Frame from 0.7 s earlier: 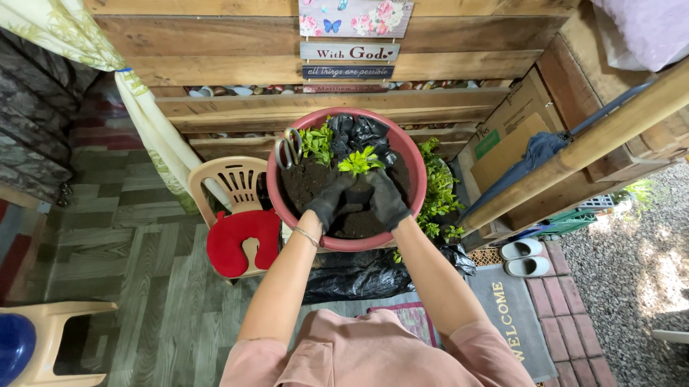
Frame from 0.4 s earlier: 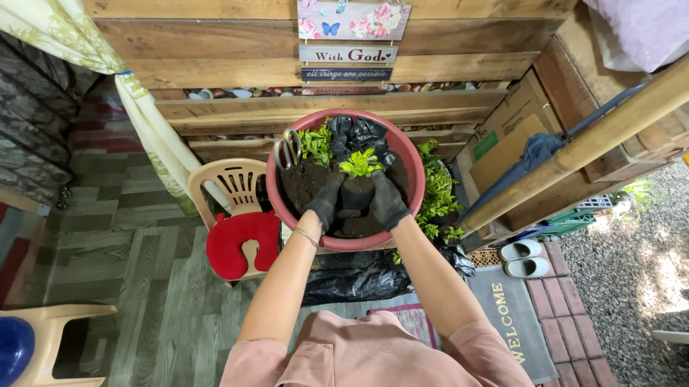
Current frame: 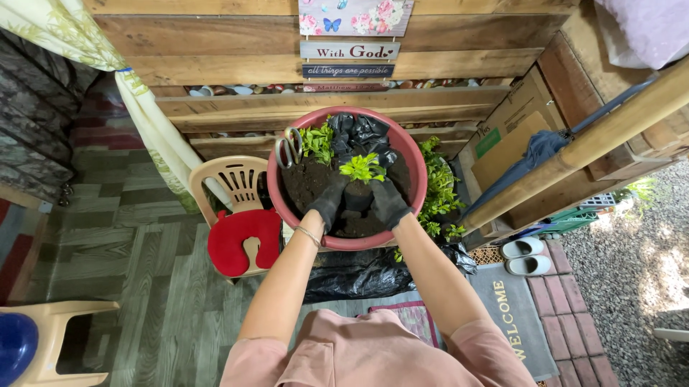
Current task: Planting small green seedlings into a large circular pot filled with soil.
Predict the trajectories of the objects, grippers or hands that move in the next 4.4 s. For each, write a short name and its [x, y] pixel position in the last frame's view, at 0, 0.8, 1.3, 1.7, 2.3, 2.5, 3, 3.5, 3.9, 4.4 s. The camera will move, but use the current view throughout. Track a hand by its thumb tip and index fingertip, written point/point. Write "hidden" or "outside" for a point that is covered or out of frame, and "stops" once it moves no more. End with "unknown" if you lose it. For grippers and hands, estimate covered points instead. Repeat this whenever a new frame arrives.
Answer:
left hand: [347, 175]/[353, 174] [347, 186]/[352, 184] [342, 176]/[354, 180] [345, 176]/[355, 180] [342, 175]/[346, 175] [340, 166]/[353, 167] [340, 166]/[354, 174] [337, 165]/[353, 173] [361, 186]/[343, 158] [356, 178]/[344, 163]
right hand: [371, 178]/[364, 178] [367, 180]/[360, 175] [366, 180]/[357, 173] [357, 179]/[357, 168] [371, 172]/[364, 169] [373, 168]/[361, 160] [362, 174]/[372, 161] [359, 174]/[360, 158] [376, 162]/[364, 157] [363, 173]/[360, 160]

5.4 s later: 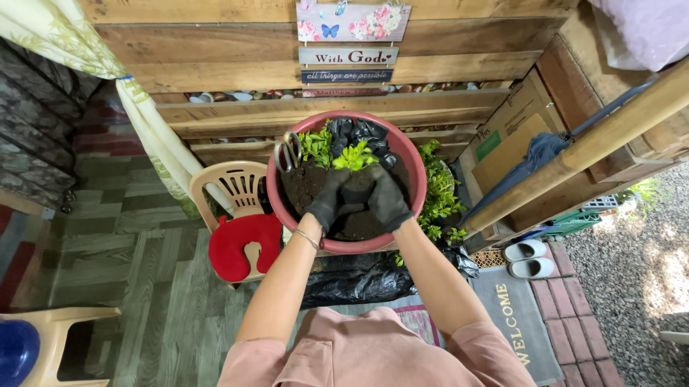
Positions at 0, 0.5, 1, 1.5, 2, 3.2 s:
green seedling in a black soil-filled nursery bag: [355, 180] [357, 183] [357, 192] [355, 186] [355, 182] [359, 195]
left hand: [347, 172]/[346, 164] [344, 168]/[352, 166] [340, 170]/[353, 172] [344, 177]/[348, 171] [342, 177]/[350, 173] [348, 191]/[342, 189]
right hand: [372, 169]/[360, 158] [370, 173]/[363, 169] [369, 172]/[360, 166] [366, 176]/[360, 166] [357, 180]/[359, 163] [371, 187]/[376, 192]

